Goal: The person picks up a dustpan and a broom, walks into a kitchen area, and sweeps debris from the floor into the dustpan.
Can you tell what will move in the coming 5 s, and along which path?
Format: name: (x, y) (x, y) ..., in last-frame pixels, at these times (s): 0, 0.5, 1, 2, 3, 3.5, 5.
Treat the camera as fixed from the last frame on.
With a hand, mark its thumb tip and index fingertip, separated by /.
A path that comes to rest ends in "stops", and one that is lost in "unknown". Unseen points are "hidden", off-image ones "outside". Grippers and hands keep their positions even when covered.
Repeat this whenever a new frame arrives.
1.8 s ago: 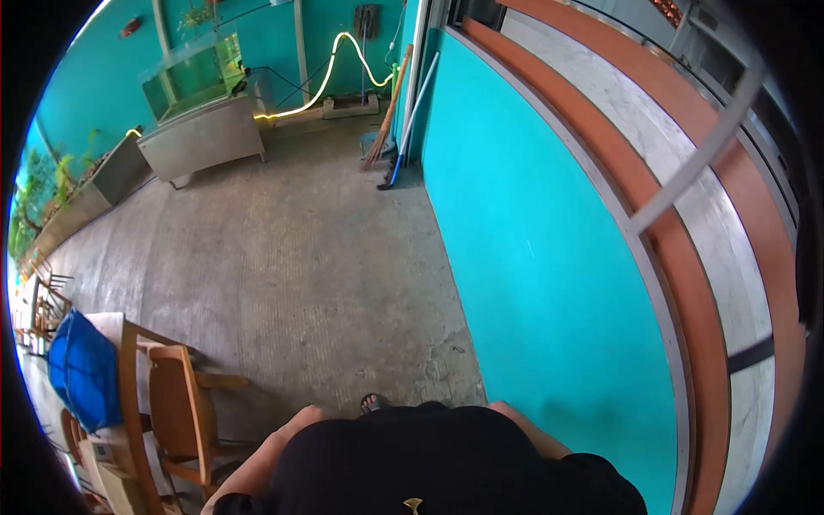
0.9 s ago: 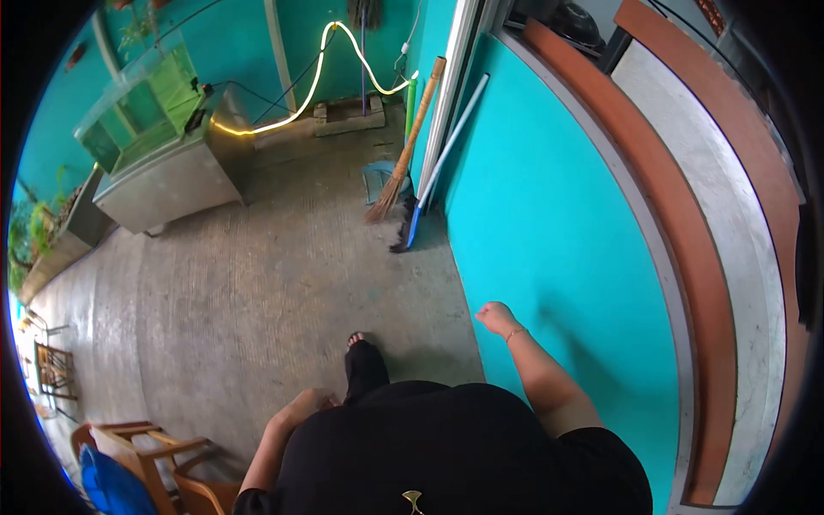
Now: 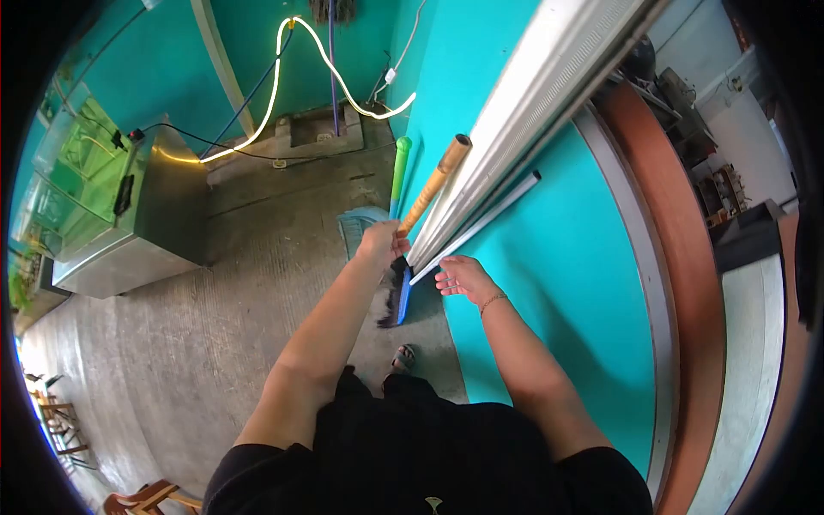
blue dustpan with long green handle: (359, 228) (359, 228) (380, 238) (274, 269) (449, 450) outside outside
blue broom with pale handle: (461, 239) (461, 239) (436, 267) (398, 454) outside outside outside
left hand: (400, 217)/(403, 220) (383, 147)/(388, 169) (397, 139)/(398, 148) (222, 225)/(223, 238) (457, 504)/(446, 506) outside unknown
right hand: (443, 258)/(442, 259) (459, 240)/(454, 245) (489, 229)/(473, 228) (390, 482)/(387, 486) outside outside unknown

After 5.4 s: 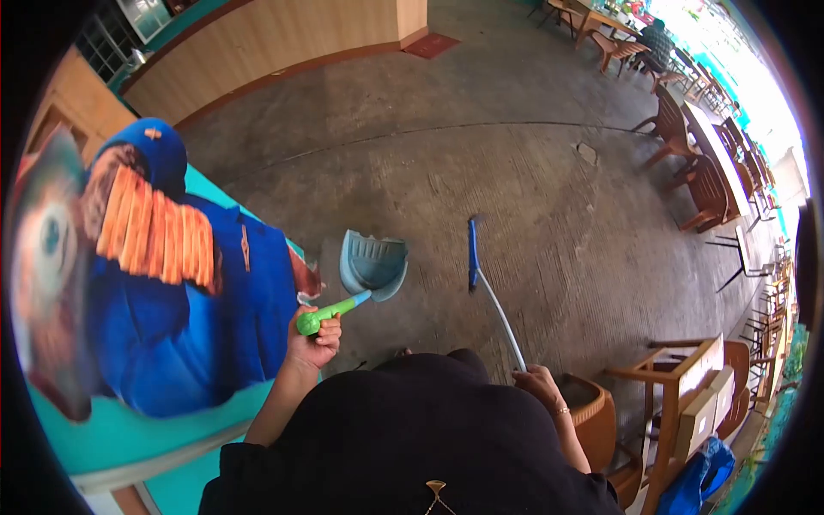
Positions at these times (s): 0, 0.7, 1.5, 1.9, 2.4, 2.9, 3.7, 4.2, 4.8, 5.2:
blue dustpan with long green handle: (373, 273) (313, 92) (219, 78) (183, 102) (143, 134) (120, 157) (91, 185) (81, 197) (69, 219) (64, 229)
blue broom with pale handle: (498, 309) (416, 91) (296, 51) (236, 62) (196, 87) (147, 121) (114, 155) (93, 177) (83, 196) (75, 211)
left hand: (311, 306)/(336, 314) (285, 127)/(299, 123) (211, 94)/(217, 88) (183, 111)/(187, 106) (143, 139)/(147, 136) (122, 158)/(124, 155) (93, 186)/(95, 183) (82, 198)/(84, 195) (70, 217)/(72, 216) (66, 225)/(67, 224)
right hand: (516, 370)/(522, 377) (443, 103)/(449, 105) (314, 45)/(319, 44) (253, 54)/(254, 55) (209, 76)/(212, 73) (156, 110)/(158, 108) (119, 142)/(121, 141) (98, 163)/(99, 163) (86, 182)/(88, 181) (78, 196)/(79, 194)

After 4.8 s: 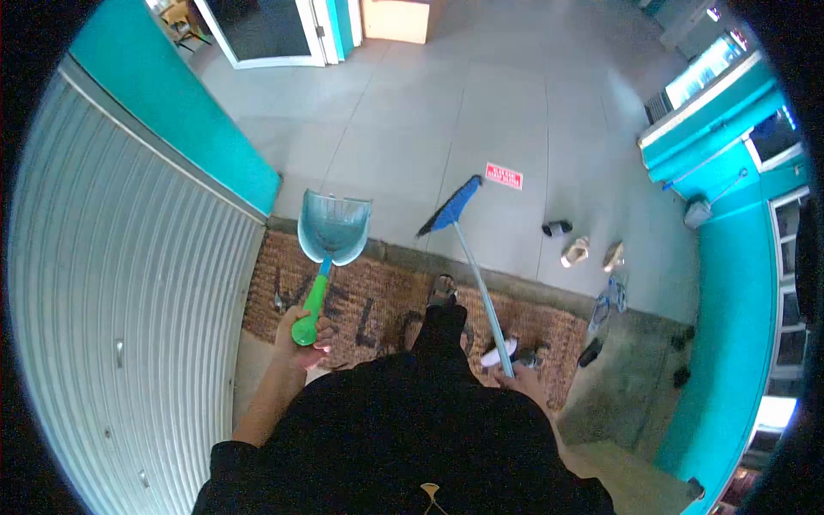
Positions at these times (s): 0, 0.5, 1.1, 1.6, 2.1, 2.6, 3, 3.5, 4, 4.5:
blue dustpan with long green handle: (332, 236) (369, 102) (297, 32) (258, 18) (203, 47) (152, 77) (125, 96) (98, 127) (81, 165) (70, 212)
blue broom with pale handle: (480, 283) (483, 134) (380, 48) (329, 12) (265, 39) (197, 55) (156, 77) (126, 113) (98, 152) (82, 195)
left hand: (304, 305)/(315, 310) (340, 161)/(352, 166) (291, 51)/(298, 54) (260, 32)/(266, 31) (205, 54)/(210, 52) (158, 78)/(162, 75) (131, 95)/(134, 92) (103, 127)/(106, 123) (86, 158)/(88, 155) (72, 206)/(73, 202)
right hand: (500, 371)/(506, 368) (528, 187)/(536, 192) (422, 64)/(428, 70) (365, 8)/(369, 10) (297, 25)/(303, 26) (217, 35)/(222, 33) (172, 57)/(175, 54) (139, 89)/(142, 86) (106, 128)/(107, 124) (85, 172)/(86, 169)

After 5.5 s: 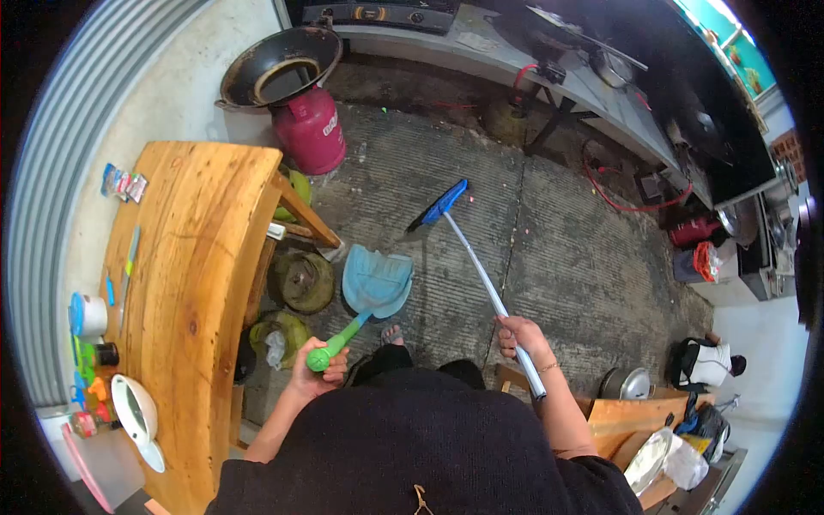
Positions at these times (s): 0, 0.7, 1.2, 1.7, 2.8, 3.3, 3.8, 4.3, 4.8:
blue dustpan with long green handle: (375, 288) (384, 156) (377, 137) (387, 129) (370, 135) (364, 142) (366, 153) (376, 176) (370, 202)
blue broom with pale handle: (484, 276) (439, 108) (394, 71) (409, 86) (458, 104) (426, 133) (406, 120) (472, 126) (365, 119)
left hand: (323, 340)/(343, 348) (352, 199)/(376, 206) (353, 178)/(375, 186) (374, 162)/(396, 166) (355, 174)/(376, 178) (345, 185)/(364, 187) (353, 201)/(372, 203) (385, 233)/(402, 231) (383, 264)/(400, 261)
right hand: (502, 314)/(497, 318) (460, 122)/(457, 130) (404, 74)/(401, 79) (423, 90)/(428, 94) (493, 110)/(491, 117) (453, 142)/(453, 149) (434, 122)/(437, 128) (520, 129)/(522, 134) (371, 117)/(378, 120)

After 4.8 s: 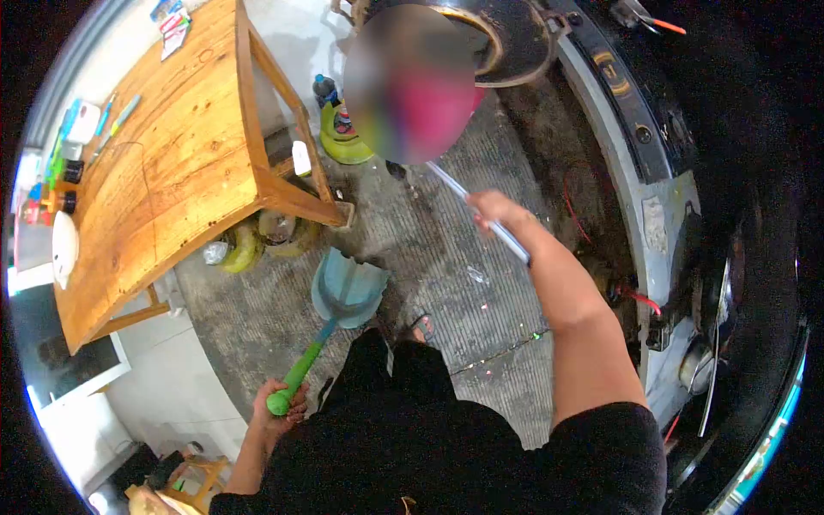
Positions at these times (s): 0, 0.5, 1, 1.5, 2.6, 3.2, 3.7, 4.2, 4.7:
blue dustpan with long green handle: (346, 295) (303, 290) (327, 290) (332, 314) (295, 307) (301, 304) (302, 303) (306, 309) (318, 315)
blue broom with pale handle: (457, 189) (478, 287) (485, 290) (432, 278) (361, 273) (376, 273) (431, 321) (429, 309) (407, 288)
left hand: (281, 380)/(302, 385) (254, 371)/(274, 376) (259, 379)/(282, 383) (268, 401)/(292, 403) (227, 378)/(246, 384) (233, 371)/(252, 378) (235, 373)/(253, 379) stops
right hand: (464, 197)/(467, 205) (537, 343)/(533, 342) (523, 325)/(517, 334) (462, 324)/(444, 328) (371, 305)/(367, 306) (385, 319)/(380, 322) (437, 387)/(434, 387) (433, 360)/(438, 357) (420, 319)/(414, 329)

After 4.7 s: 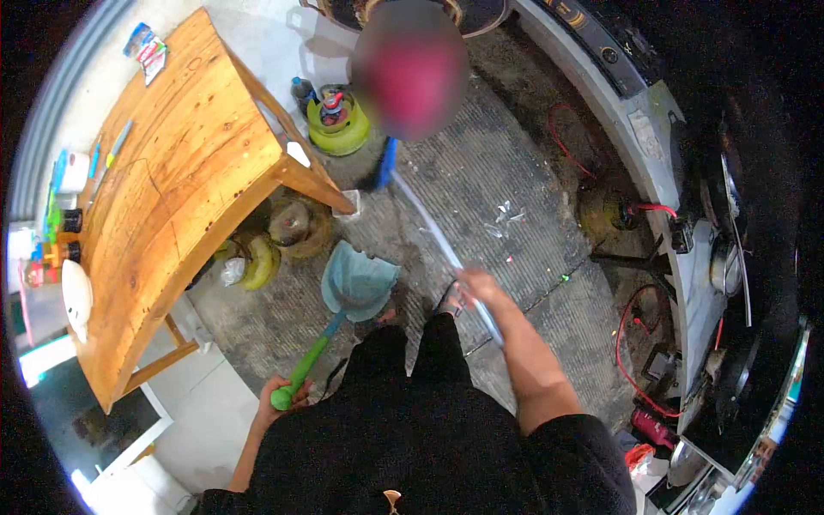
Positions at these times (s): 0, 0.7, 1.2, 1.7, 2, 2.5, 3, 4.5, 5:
blue dustpan with long green handle: (355, 288) (375, 273) (410, 254) (392, 268) (366, 279) (355, 282) (355, 270) (358, 266) (350, 274)
blue broom with pale handle: (438, 236) (439, 230) (449, 213) (560, 235) (526, 223) (461, 191) (433, 169) (481, 178) (417, 200)
left hand: (284, 374)/(306, 377) (325, 369)/(345, 374) (354, 362)/(377, 361) (341, 378)/(370, 373) (330, 371)/(356, 366) (328, 379)/(352, 371) (325, 359)/(349, 355) (339, 368)/(360, 356) (340, 366)/(358, 356)
right hand: (459, 262)/(455, 275) (466, 274)/(465, 272) (486, 253)/(490, 262) (591, 290)/(595, 296) (591, 278)/(590, 277) (549, 233)/(554, 232) (517, 193)/(520, 188) (565, 210)/(575, 209) (450, 222)/(456, 229)

